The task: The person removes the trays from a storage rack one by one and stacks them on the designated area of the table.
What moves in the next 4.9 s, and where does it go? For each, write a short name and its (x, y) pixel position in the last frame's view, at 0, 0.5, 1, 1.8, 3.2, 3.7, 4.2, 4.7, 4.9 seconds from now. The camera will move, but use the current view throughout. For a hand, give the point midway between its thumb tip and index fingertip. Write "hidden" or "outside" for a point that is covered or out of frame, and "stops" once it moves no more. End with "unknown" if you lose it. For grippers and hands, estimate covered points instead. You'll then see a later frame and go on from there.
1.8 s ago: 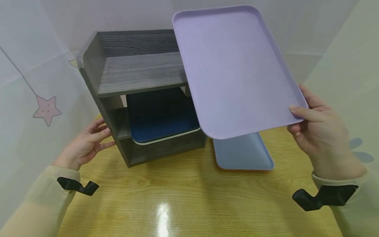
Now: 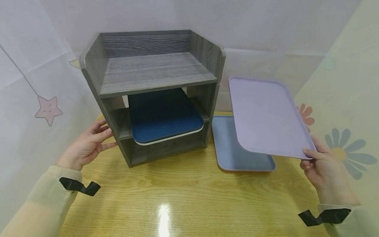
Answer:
lavender plastic tray: (268, 117) (259, 127) (251, 136) (246, 141) (243, 142) stops
right hand: (310, 140) (298, 147) (289, 150) (284, 156) (280, 159) (280, 161) (279, 160) (285, 150) (282, 145)

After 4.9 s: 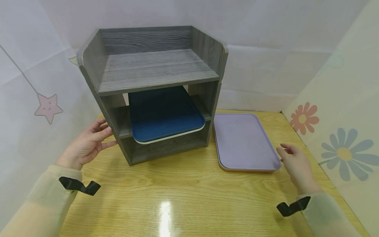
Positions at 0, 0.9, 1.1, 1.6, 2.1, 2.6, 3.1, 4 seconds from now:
right hand: (285, 145) (256, 137) (248, 134) (225, 126) (211, 121) (205, 116) stops

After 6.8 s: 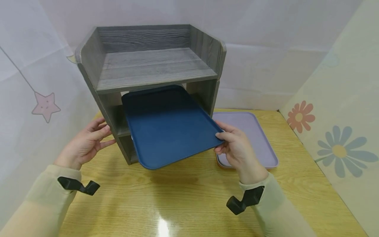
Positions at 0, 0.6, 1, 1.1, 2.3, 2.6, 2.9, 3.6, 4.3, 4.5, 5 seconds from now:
dark blue plastic tray: (169, 125) (179, 130) (189, 138) (191, 140) (224, 158) (233, 158) (245, 153) (270, 145) (286, 134) (291, 132) (289, 128)
right hand: (220, 128) (234, 131) (246, 135) (249, 136) (294, 145) (305, 146) (317, 144) (343, 145) (356, 146) (359, 147) (349, 148)

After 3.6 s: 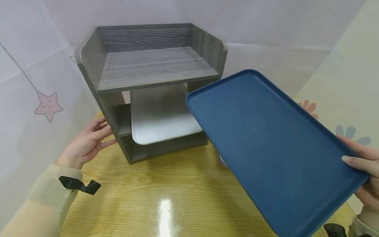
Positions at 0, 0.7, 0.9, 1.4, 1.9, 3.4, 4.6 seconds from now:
dark blue plastic tray: (272, 145) (288, 134) (292, 132) (290, 128) (280, 130) (253, 130) (246, 137)
right hand: (347, 145) (360, 146) (362, 147) (353, 148) (337, 148) (295, 146) (286, 149)

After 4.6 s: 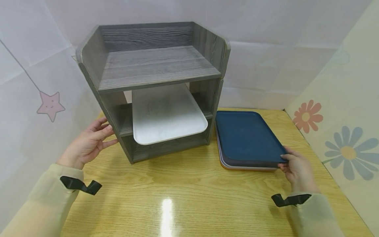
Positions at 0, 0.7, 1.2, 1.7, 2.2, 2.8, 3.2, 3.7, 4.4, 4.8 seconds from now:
right hand: (289, 150) (288, 152) (288, 155) (286, 157) (286, 155) (287, 145) (272, 138) (246, 131) (220, 126) (212, 122)

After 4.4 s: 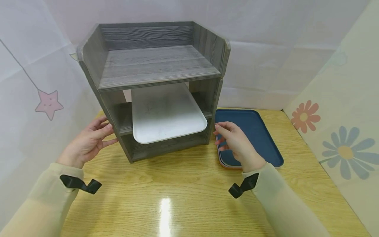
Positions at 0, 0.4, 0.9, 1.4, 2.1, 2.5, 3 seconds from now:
white plastic tray: (166, 112) (166, 112) (166, 112) (166, 112) (167, 113) (168, 117) (174, 122)
right hand: (220, 126) (212, 121) (206, 119) (203, 117) (205, 119) (209, 121) (219, 122)

